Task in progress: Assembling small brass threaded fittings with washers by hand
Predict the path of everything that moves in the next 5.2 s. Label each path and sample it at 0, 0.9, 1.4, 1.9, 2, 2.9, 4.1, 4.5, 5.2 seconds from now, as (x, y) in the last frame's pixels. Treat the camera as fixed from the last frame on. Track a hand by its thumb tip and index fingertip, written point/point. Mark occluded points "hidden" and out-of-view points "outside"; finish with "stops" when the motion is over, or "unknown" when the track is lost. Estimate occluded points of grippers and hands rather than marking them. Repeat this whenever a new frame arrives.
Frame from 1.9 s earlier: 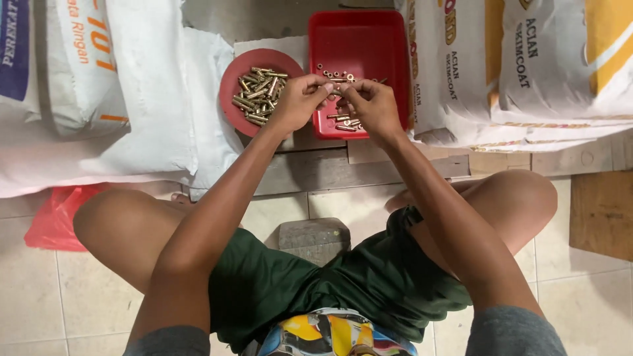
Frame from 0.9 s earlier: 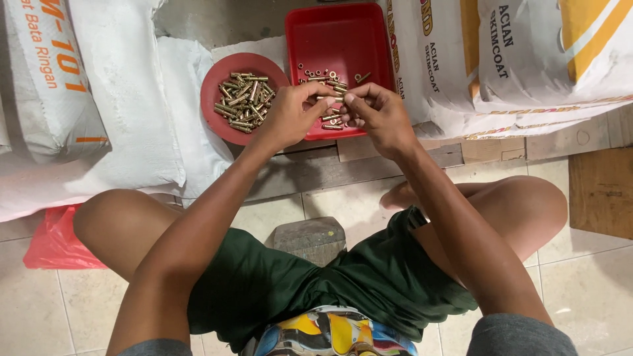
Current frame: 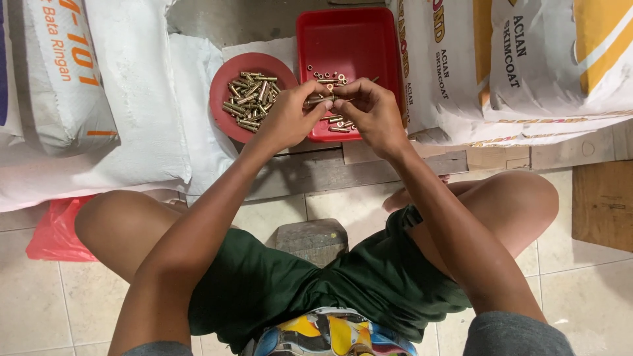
left hand: (329, 107)/(332, 96) (325, 100)/(329, 99) (327, 93)/(328, 101) (332, 105)/(331, 94) (335, 110)/(335, 99) (326, 103)/(329, 110) (327, 94)/(328, 99) (332, 98)/(338, 100) (336, 108)/(333, 96)
right hand: (332, 103)/(331, 91) (333, 101)/(333, 88) (333, 105)/(337, 93) (338, 96)/(332, 110) (338, 96)/(333, 110) (331, 109)/(329, 100) (332, 109)/(333, 101) (337, 107)/(338, 99) (340, 102)/(340, 91)

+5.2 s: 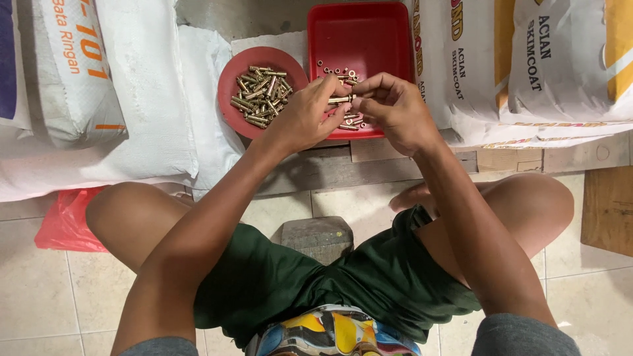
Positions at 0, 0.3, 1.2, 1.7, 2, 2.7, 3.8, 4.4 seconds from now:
brass threaded fitting: (340, 100) (341, 102) (336, 94) (332, 97) (348, 124) (346, 108) (335, 100) (349, 94)
left hand: (348, 108)/(345, 95) (348, 111)/(343, 99) (347, 103)/(342, 91) (330, 89)/(339, 97) (346, 125)/(347, 136) (350, 96)/(352, 119) (357, 99)/(353, 108) (344, 78)/(351, 86)
right hand: (352, 102)/(353, 90) (354, 100)/(353, 97) (356, 88)/(350, 93) (358, 93)/(355, 80) (352, 122)/(350, 113) (353, 116)/(353, 97) (365, 109)/(365, 109) (363, 97)/(356, 91)

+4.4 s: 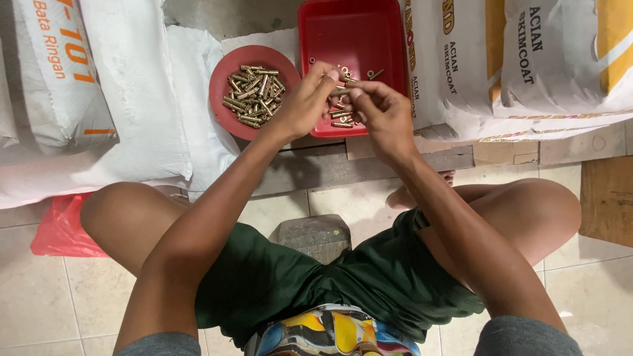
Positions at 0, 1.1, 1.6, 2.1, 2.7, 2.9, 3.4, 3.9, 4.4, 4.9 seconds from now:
brass threaded fitting: hidden hidden hidden hidden (275, 97) (295, 78) (336, 88) (341, 92) (340, 91) (336, 96)
left hand: (334, 75)/(341, 82) (304, 67)/(305, 61) (261, 110)/(261, 104) (251, 129)/(251, 120) (266, 93)/(266, 88) (286, 78)/(289, 74) (325, 81)/(329, 86) (334, 89)/(335, 81) (330, 87)/(333, 79) (335, 100)/(338, 94)
right hand: (354, 94)/(347, 88) (362, 75)/(358, 67) (278, 117)/(270, 110) (280, 131)/(268, 115) (281, 99)/(276, 91) (305, 77)/(303, 83) (345, 90)/(347, 77) (351, 89)/(349, 90) (354, 84)/(349, 94) (347, 90)/(344, 94)

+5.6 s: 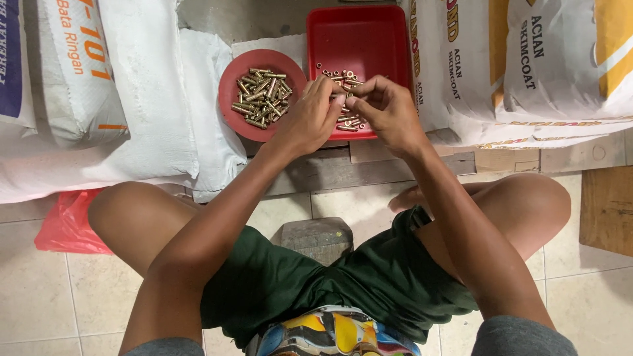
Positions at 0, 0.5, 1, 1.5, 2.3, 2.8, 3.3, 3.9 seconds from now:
left hand: (344, 98)/(342, 96) (342, 95)/(348, 95) (343, 96)/(342, 96) (351, 97)/(352, 87) (347, 103)/(345, 88) (347, 110)/(346, 91) (346, 110)/(345, 95) (348, 110)/(345, 101)
right hand: (347, 101)/(351, 93) (347, 104)/(348, 83) (350, 101)/(353, 87) (358, 87)/(361, 105) (352, 101)/(351, 90) (348, 105)/(352, 92) (351, 102)/(351, 93) (349, 97)/(350, 108)

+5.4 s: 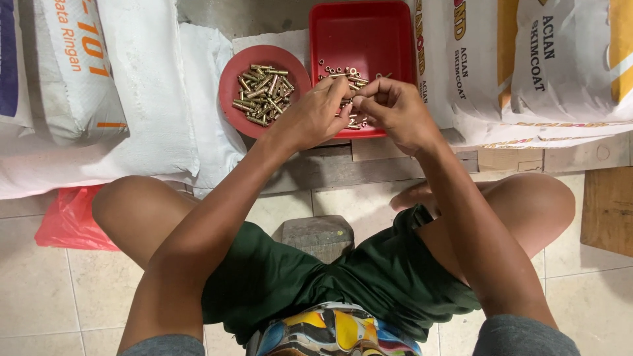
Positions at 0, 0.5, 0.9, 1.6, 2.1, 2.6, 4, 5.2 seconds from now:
brass threaded fitting: (347, 97) (349, 97) (356, 117) (348, 110) (341, 102) (339, 94) (370, 103) (365, 103)
left hand: (347, 110)/(345, 101) (340, 100)/(353, 104) (348, 121)/(355, 128) (353, 102)/(362, 85) (357, 105)/(358, 99) (350, 79)/(351, 82) (363, 100)/(361, 98) (286, 101)/(286, 100)
right hand: (354, 102)/(354, 99) (359, 97)/(359, 86) (357, 121)/(360, 111) (350, 116)/(346, 99) (363, 105)/(362, 95) (388, 82)/(395, 69) (389, 108)/(383, 107) (310, 123)/(304, 120)

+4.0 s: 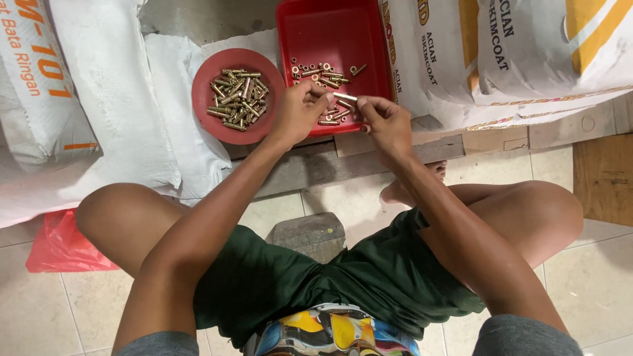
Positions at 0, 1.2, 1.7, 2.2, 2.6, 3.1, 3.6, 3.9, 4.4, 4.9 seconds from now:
brass threaded fitting: hidden hidden hidden hidden (244, 93) (310, 86) (328, 91) (318, 86) (313, 90) (309, 93)
left hand: (332, 96)/(331, 93) (255, 104)/(256, 103) (230, 126)/(230, 115) (227, 129)/(229, 120) (240, 91)/(250, 91) (299, 92)/(300, 81) (320, 98)/(327, 105) (308, 84)/(310, 111) (303, 94)/(301, 109) (311, 101)/(309, 93)
right hand: (358, 101)/(353, 101) (281, 124)/(275, 121) (240, 123)/(229, 110) (252, 120)/(247, 115) (248, 96)/(247, 92) (318, 77)/(323, 83) (334, 88)/(334, 91) (323, 88)/(320, 77) (319, 97)/(320, 96) (324, 97)/(321, 93)

